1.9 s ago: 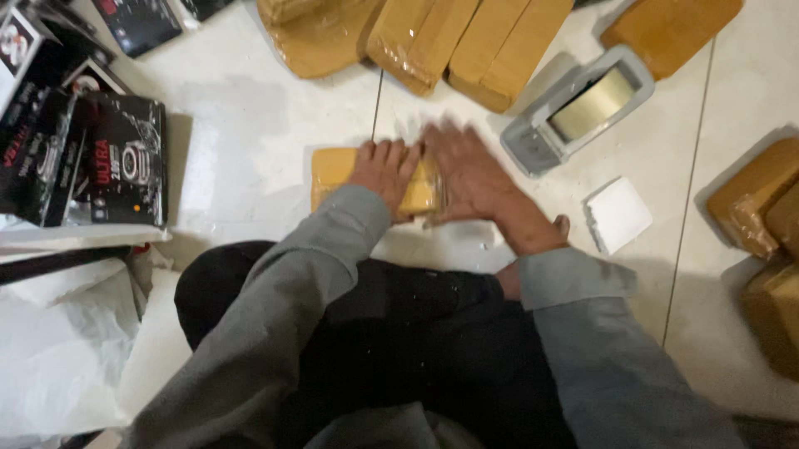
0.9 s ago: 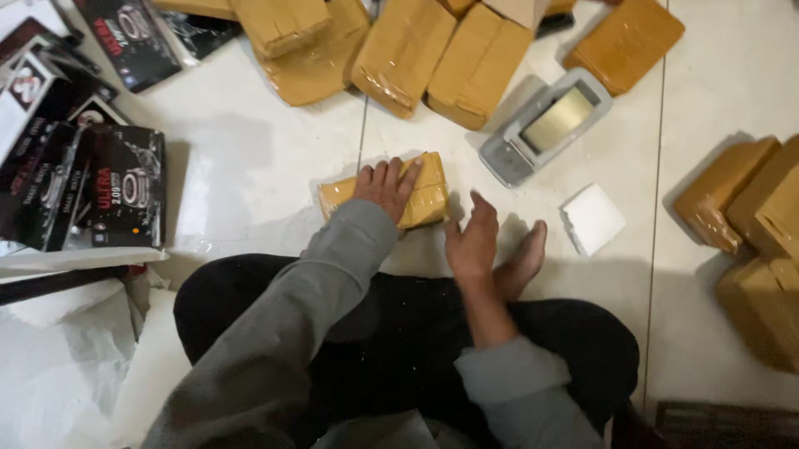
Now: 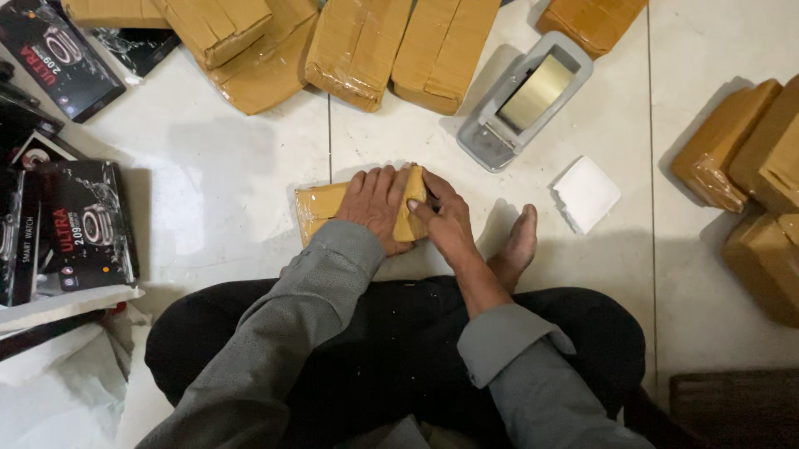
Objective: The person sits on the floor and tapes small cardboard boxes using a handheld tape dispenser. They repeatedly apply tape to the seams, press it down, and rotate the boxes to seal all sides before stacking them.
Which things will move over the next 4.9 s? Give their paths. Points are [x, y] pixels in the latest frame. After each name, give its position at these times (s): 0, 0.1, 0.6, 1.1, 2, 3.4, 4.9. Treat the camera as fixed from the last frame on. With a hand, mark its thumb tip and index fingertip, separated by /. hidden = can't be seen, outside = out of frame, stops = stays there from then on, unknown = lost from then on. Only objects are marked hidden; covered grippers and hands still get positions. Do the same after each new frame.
small brown cardboard box: [362, 210] [364, 210] [366, 212] [367, 210] [361, 200] [360, 199] [400, 200]
left hand: [411, 250]/[402, 163] [411, 251]/[405, 161] [411, 253]/[413, 166] [411, 250]/[407, 163] [410, 241]/[402, 152] [405, 237]/[408, 152] [455, 232]/[453, 168]
right hand: [413, 202]/[424, 170] [424, 188]/[423, 170] [427, 185]/[424, 175] [429, 178]/[427, 177] [426, 180]/[418, 166] [414, 181]/[422, 176] [495, 208]/[500, 196]

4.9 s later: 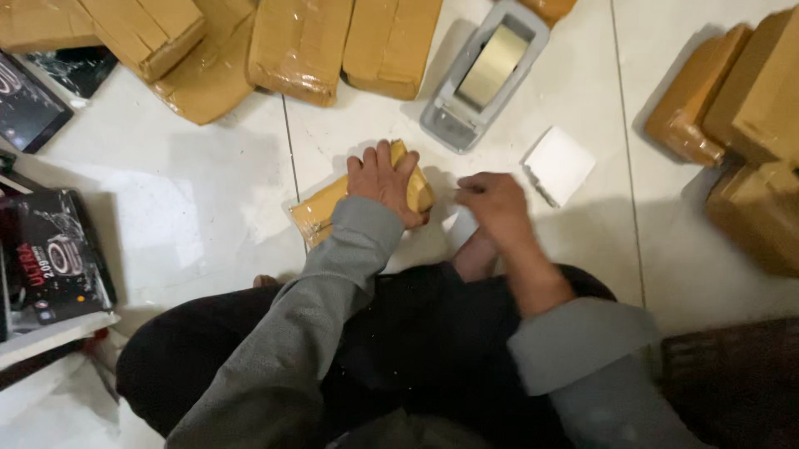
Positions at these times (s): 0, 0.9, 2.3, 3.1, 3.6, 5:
small brown cardboard box: [361, 198] [360, 199] [366, 186] [314, 211] [334, 197] [308, 207]
left hand: [421, 223]/[409, 158] [405, 200]/[415, 178] [435, 188]/[430, 157] [382, 224]/[377, 157] [407, 207]/[420, 145] [377, 216]/[373, 144]
right hand: [456, 193]/[462, 180] [417, 194]/[425, 183] [437, 131]/[433, 142] [419, 166]/[422, 163] [430, 157]/[425, 153] [408, 166]/[413, 161]

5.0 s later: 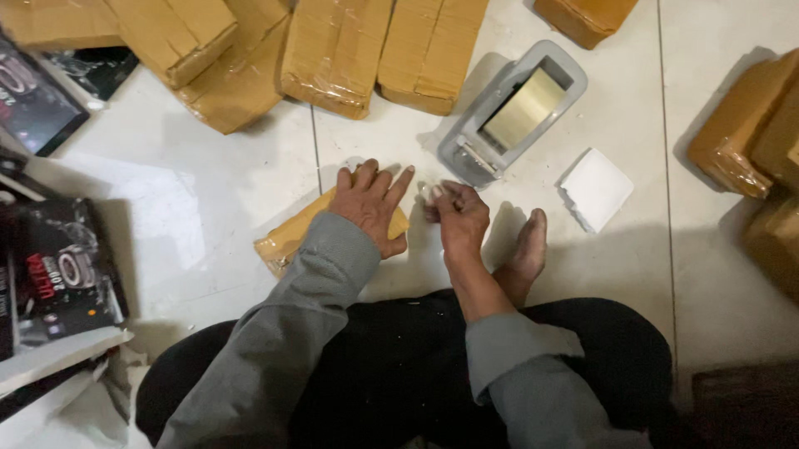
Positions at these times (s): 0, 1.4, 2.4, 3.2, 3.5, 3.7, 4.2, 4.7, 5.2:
small brown cardboard box: [331, 229] [337, 247] [341, 261] [344, 255] stops
strip of clear tape: hidden [427, 249] [403, 227] [419, 224] [416, 220] [416, 221] [413, 219] [418, 222] [420, 231]
left hand: [403, 243]/[404, 166] [400, 264]/[408, 171] [413, 279]/[364, 206] [411, 264]/[370, 196] [411, 263]/[371, 195] [413, 265]/[372, 197] [398, 258]/[375, 199] [393, 262]/[373, 200] [391, 263]/[374, 199]
right hand: [437, 190]/[441, 184] [448, 261]/[456, 224] [406, 245]/[431, 201] [398, 227]/[435, 212] [393, 225]/[435, 206] [397, 233]/[436, 211] [400, 236]/[438, 209] [399, 242]/[448, 210] [399, 250]/[446, 216]

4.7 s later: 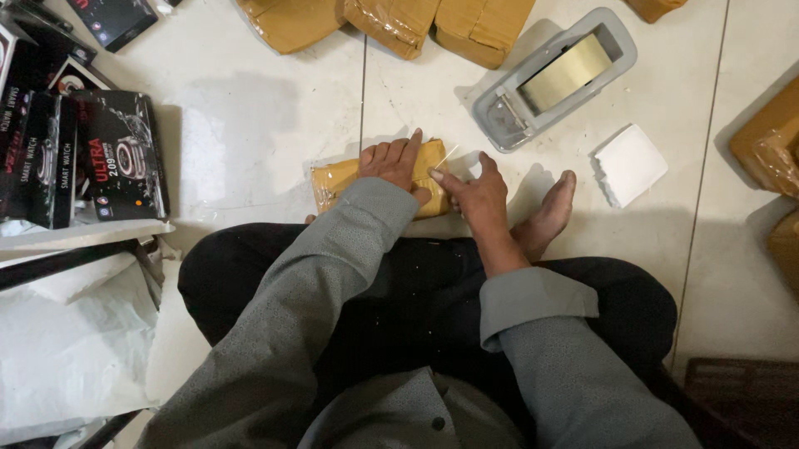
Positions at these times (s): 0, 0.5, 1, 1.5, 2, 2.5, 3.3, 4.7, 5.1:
strip of clear tape: [452, 162] [452, 173] [448, 173] [438, 177] [441, 183] [443, 191] [446, 191] [440, 197] [449, 199]
left hand: [422, 196]/[413, 133] [420, 197]/[415, 132] [418, 211]/[417, 135] [415, 213]/[420, 139] [413, 209]/[419, 133] [415, 214]/[422, 136] [414, 201]/[421, 157] [428, 179]/[431, 167] [442, 197]/[422, 156]
right hand: [432, 176]/[482, 157] [431, 185]/[479, 163] [431, 178]/[463, 173] [424, 186]/[461, 174] [427, 195]/[468, 175] [427, 193]/[461, 180] [434, 196]/[471, 192] [431, 200]/[481, 184] [438, 201]/[483, 179]

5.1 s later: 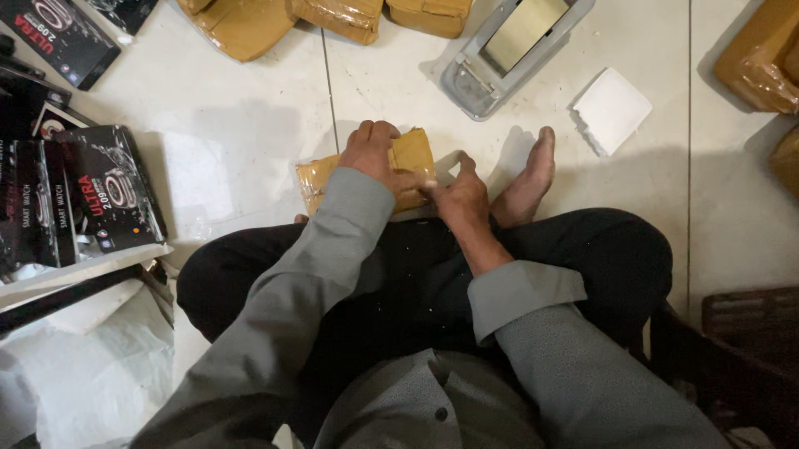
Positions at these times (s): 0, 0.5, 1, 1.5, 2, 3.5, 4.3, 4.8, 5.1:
small brown cardboard box: [367, 176] [369, 173] [369, 173] [379, 179] [376, 179] [366, 171] [347, 147] [344, 156] [337, 157]
strip of clear tape: [428, 178] [425, 173] [422, 171] [430, 164] [431, 169] [420, 163] [396, 139] hidden hidden
left hand: [420, 177]/[392, 139] [400, 147]/[401, 140] [408, 162]/[410, 153] [423, 137]/[416, 135] [425, 148]/[418, 142] [419, 139]/[403, 124] [383, 95]/[374, 102] [341, 112]/[338, 122] [338, 113]/[334, 122]
right hand: [418, 182]/[461, 154] [413, 178]/[462, 156] [415, 180]/[465, 152] [426, 187]/[464, 166] [414, 190]/[462, 175] [407, 184]/[447, 178] [412, 190]/[457, 167] [373, 204]/[376, 144] [373, 200]/[380, 115]

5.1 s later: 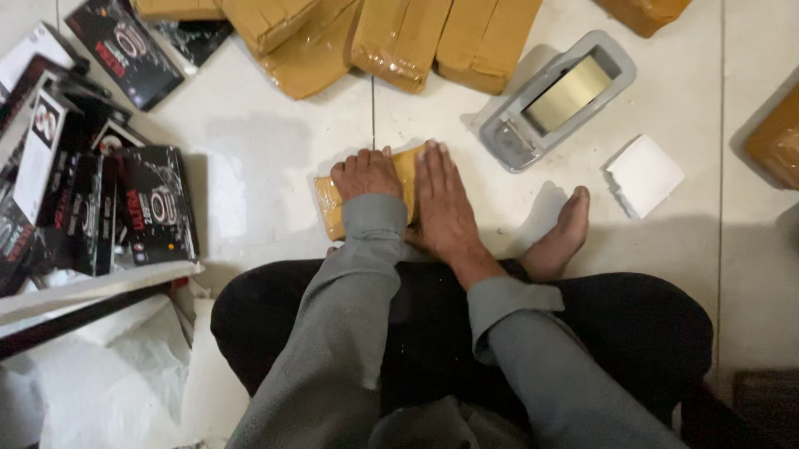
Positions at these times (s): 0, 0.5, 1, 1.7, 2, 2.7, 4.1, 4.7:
small brown cardboard box: [378, 191] [376, 183] [379, 181] [382, 163] [383, 167] [385, 166] [388, 182] [384, 191]
left hand: [385, 150]/[378, 157] [403, 155]/[396, 152] [416, 147]/[404, 149] [431, 143]/[421, 139] [428, 142]/[420, 136] [425, 140]/[417, 136] [464, 205]/[465, 174] [508, 197]/[514, 152]
right hand: [408, 235]/[426, 157] [408, 222]/[443, 134] [414, 217]/[446, 162] [459, 205]/[461, 199] [438, 168]/[452, 136] [433, 148]/[440, 133] [578, 153]/[566, 150] [543, 116]/[556, 133]

